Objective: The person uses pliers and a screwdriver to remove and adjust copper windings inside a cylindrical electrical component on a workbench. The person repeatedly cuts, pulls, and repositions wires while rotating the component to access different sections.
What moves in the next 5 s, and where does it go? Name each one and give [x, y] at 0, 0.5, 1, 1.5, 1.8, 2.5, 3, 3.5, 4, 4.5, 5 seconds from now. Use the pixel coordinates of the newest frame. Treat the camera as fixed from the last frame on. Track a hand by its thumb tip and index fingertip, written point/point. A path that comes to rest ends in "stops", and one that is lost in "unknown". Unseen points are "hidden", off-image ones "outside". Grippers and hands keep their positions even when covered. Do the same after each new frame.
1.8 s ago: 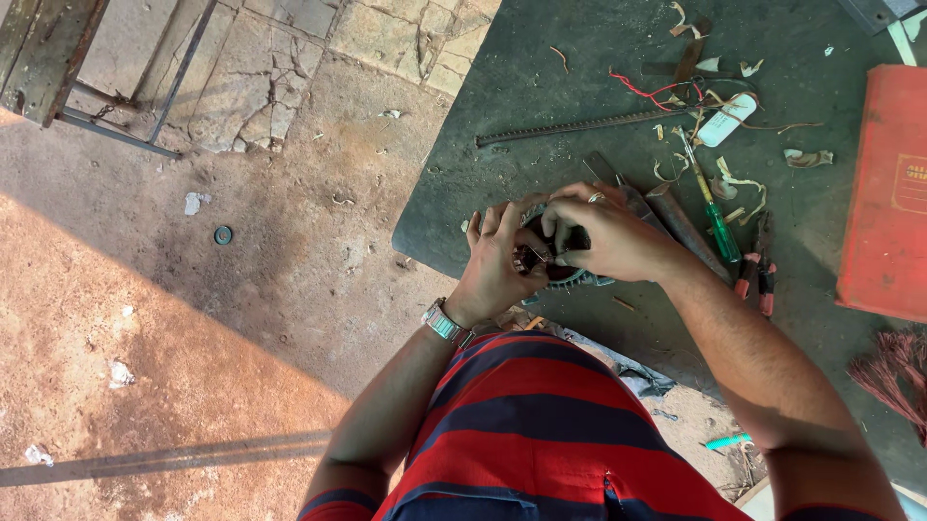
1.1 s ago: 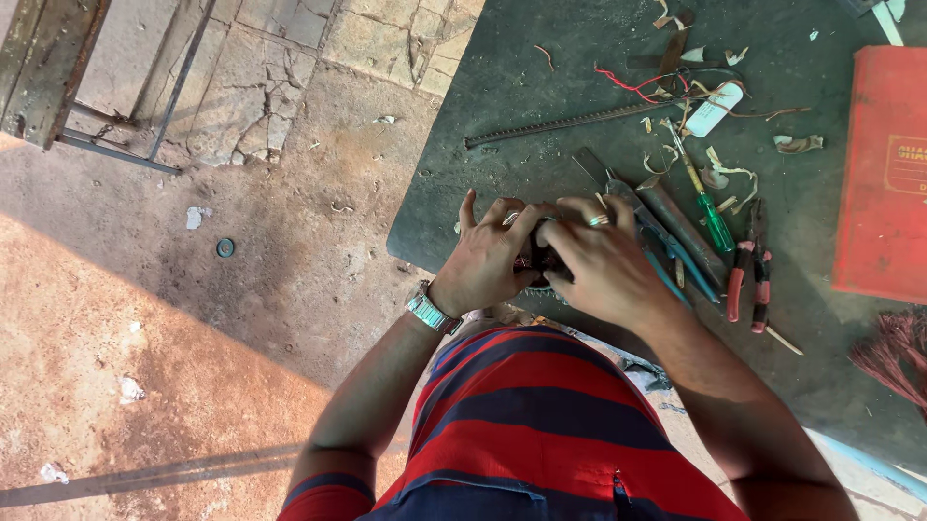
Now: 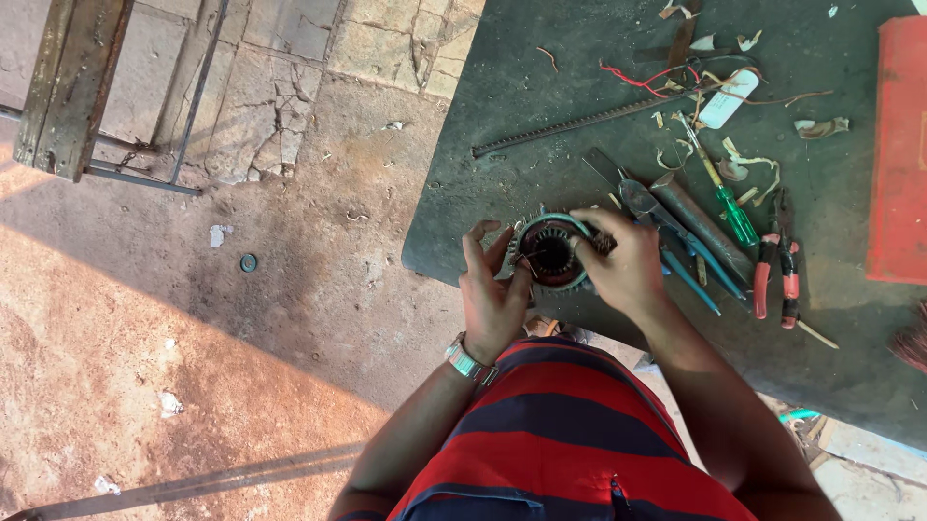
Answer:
cylindrical motor stator with copper windings: [552, 255] [553, 251] [555, 252] [561, 258] [562, 258] [560, 262] [561, 256] [551, 260] [562, 256] [571, 261] [570, 263]
green-handled screwdriver with yellow sleeve: [720, 188] [718, 180] [804, 178] [654, 282] [629, 278] [661, 329] [624, 300] [573, 249] [657, 267] [725, 290] [712, 298]
left hand: [522, 258]/[490, 221] [555, 267]/[514, 198] [562, 303]/[532, 197] [582, 302]/[525, 215] [584, 306]/[527, 206] [582, 313]/[528, 205] [578, 310]/[530, 195] [578, 307]/[540, 203] [537, 260]/[539, 219] [551, 273]/[561, 262] [566, 247]/[563, 243]
right hand: [572, 239]/[573, 211] [713, 199]/[731, 171] [813, 208]/[864, 213] [660, 287]/[700, 282] [623, 283]/[645, 272] [685, 349]/[712, 356] [631, 324]/[653, 317] [551, 245]/[552, 225] [680, 238]/[694, 225] [785, 267]/[817, 266] [759, 283]/[789, 281]

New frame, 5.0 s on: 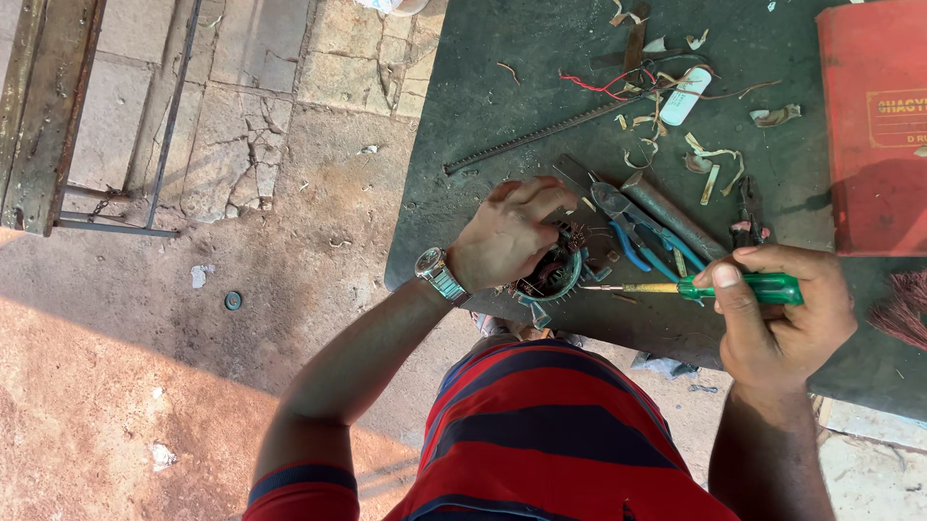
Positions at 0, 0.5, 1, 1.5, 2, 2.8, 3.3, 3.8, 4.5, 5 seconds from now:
cylindrical motor stator with copper windings: [549, 268] [549, 269] [550, 267] [541, 270] [543, 268] [544, 262] [538, 265] [538, 265] [540, 262] [524, 251]
green-handled screwdriver with yellow sleeve: [684, 288] [675, 297] [686, 306] [716, 305] [789, 197] stops
large teal-handled cable cutter pliers: [642, 232] [642, 232] [642, 232] [642, 232] [642, 232] [642, 232] [646, 232] [665, 217] [643, 181] [627, 286]
left hand: [544, 253]/[540, 249] [530, 280]/[539, 258] [531, 268]/[533, 267] [533, 221]/[524, 212] [560, 289]/[549, 244] [540, 272]/[548, 229] [496, 292]/[481, 267] [509, 293]/[497, 274] [550, 330]/[519, 280] [510, 320]/[492, 278]
right hand: [724, 269]/[751, 264] [708, 279]/[734, 272] [714, 287]/[739, 286] [761, 287]/[790, 286] [785, 242]/[780, 226] [655, 279]/[674, 238] [663, 275]/[676, 263] [680, 247]/[682, 248] [661, 243]/[667, 253] [699, 365]/[683, 344]

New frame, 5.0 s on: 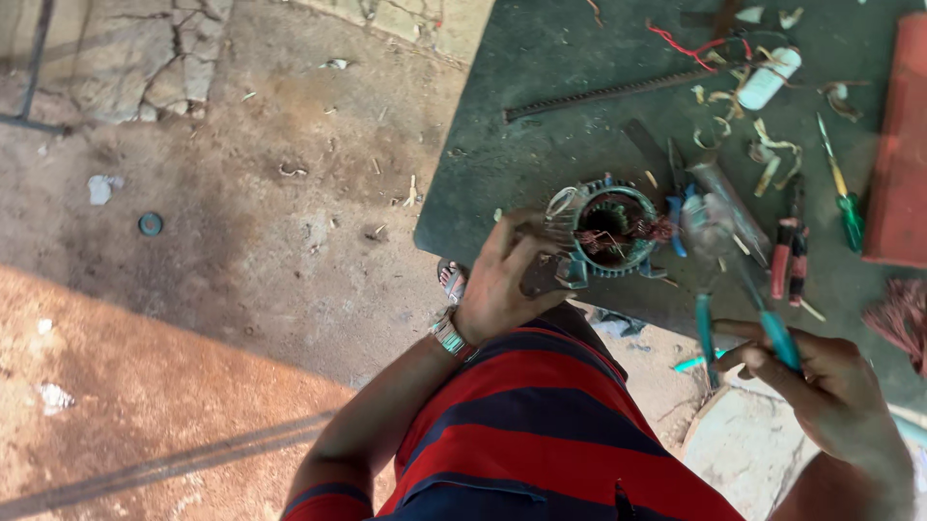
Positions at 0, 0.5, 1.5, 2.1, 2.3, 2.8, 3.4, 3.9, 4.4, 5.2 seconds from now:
cylindrical motor stator with copper windings: [610, 229] [612, 233] [612, 233] [612, 233] [612, 233] [612, 233] [639, 248] [648, 250] [592, 228] [610, 265]
large teal-handled cable cutter pliers: [727, 282] [702, 328] [664, 296] [670, 316] [688, 321] [820, 388] outside [912, 396] [798, 363] [683, 329]
left hand: [565, 296]/[553, 251] [613, 344]/[624, 293] [657, 311]/[679, 340] [645, 301]/[659, 342] [641, 300]/[664, 337] [640, 325]/[625, 303] [657, 280]/[664, 223] [675, 287]/[682, 237] [621, 174]/[620, 164] [667, 234]/[641, 224]
right hand: [749, 357]/[729, 334] [726, 394]/[730, 346] [706, 223]/[684, 211] [675, 333]/[677, 298] [666, 377]/[734, 326] [717, 369]/[773, 324] [727, 298]/[704, 251] [771, 269]/[725, 275] [725, 372]/[716, 333] [656, 361]/[668, 370]

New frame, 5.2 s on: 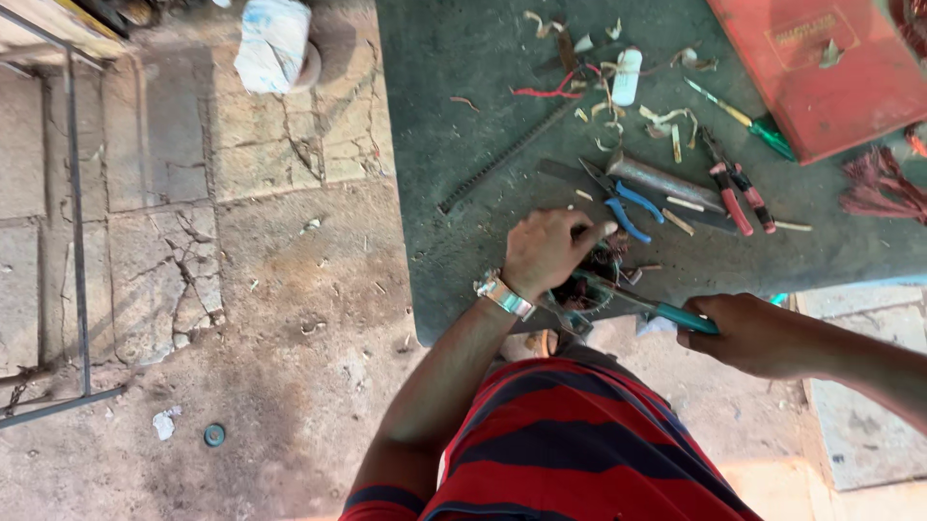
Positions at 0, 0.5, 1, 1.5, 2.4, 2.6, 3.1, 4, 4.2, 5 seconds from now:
cylindrical motor stator with copper windings: [585, 278] [573, 272] [567, 270] [560, 267] [558, 280] [558, 283] [538, 262] [556, 264] stops
large teal-handled cable cutter pliers: [649, 305] [631, 309] [624, 302] [597, 275] [617, 323] [619, 334] [596, 336] [678, 244] [672, 244] [623, 229]
left hand: [611, 231]/[591, 233] [604, 229]/[587, 230] [597, 219]/[580, 222] [595, 223]/[581, 222] [589, 254]/[592, 241] [586, 256]/[590, 250] [556, 233]/[561, 226] [577, 306]/[540, 245] [573, 307]/[552, 226] [568, 302]/[544, 259]
right hand: [673, 338]/[691, 341] [667, 350]/[664, 339] [666, 347]/[653, 329] [634, 313]/[633, 303] [668, 387]/[632, 337] [667, 401]/[637, 335] [623, 369]/[614, 316] [661, 273]/[647, 260] [657, 276]/[640, 260] [597, 267]/[603, 248]

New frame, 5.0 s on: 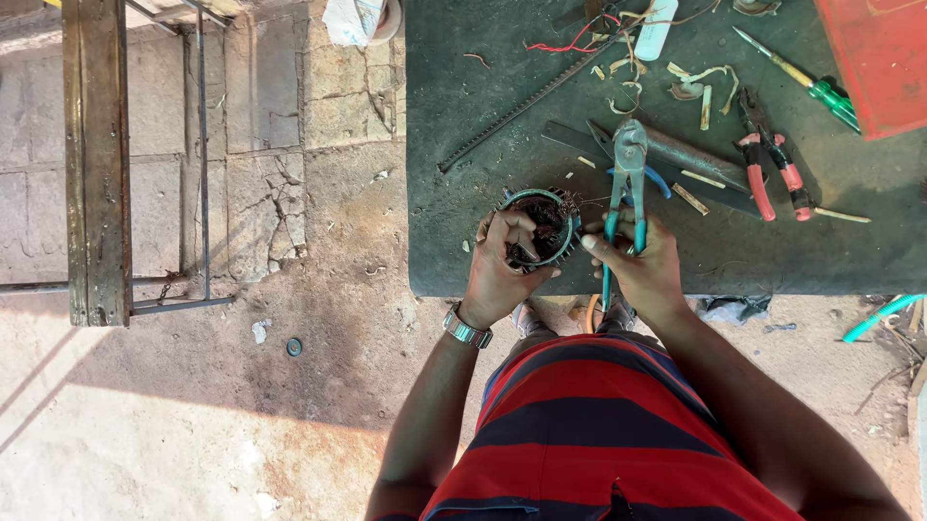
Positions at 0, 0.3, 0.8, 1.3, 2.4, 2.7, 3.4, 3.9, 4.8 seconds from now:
cylindrical motor stator with copper windings: [539, 229] [538, 230] [534, 231] [535, 238] [541, 248] [541, 244] [533, 245] stops
large teal-handled cable cutter pliers: [626, 203] [625, 202] [624, 203] [625, 175] [579, 145] [582, 142] [723, 206] [749, 206] [649, 218]
left hand: [554, 273]/[530, 227] [558, 268]/[532, 227] [508, 192]/[559, 139] [524, 233]/[546, 190] [543, 229]/[553, 176] [546, 218]/[551, 164] [678, 239]/[675, 265] [713, 251]/[695, 276] [496, 245]/[484, 210]
right hand: [588, 241]/[604, 222] [587, 239]/[604, 218] [581, 235]/[602, 219] [578, 203]/[600, 183] [552, 186]/[568, 155] [556, 180]/[568, 155] [677, 238]/[669, 234] [731, 236]/[705, 208] [649, 251]/[639, 212]

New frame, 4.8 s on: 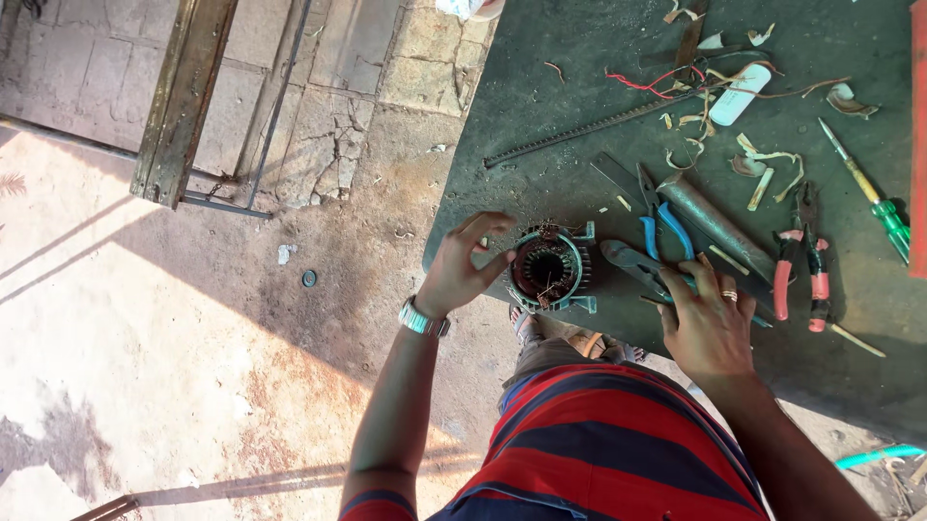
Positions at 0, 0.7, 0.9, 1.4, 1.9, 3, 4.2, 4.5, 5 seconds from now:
green-handled screwdriver with yellow sleeve: [869, 192] [869, 192] [869, 192] [877, 191] [888, 193] [746, 301] [611, 328] [668, 346] [667, 342]
left hand: [513, 256]/[514, 220] [568, 255]/[590, 222] [552, 244]/[557, 221] [536, 279]/[512, 208] [519, 300]/[532, 284] [526, 308]/[533, 202] [568, 325]/[521, 214] [568, 325]/[518, 212] [564, 306]/[549, 193]
right hand: [661, 312]/[665, 271] [670, 312]/[678, 279] [712, 285]/[725, 259] [878, 243]/[905, 213] [868, 225]/outside [775, 304]/[819, 287] [620, 342]/[637, 346] [695, 381]/[701, 373] [695, 380]/[704, 363]

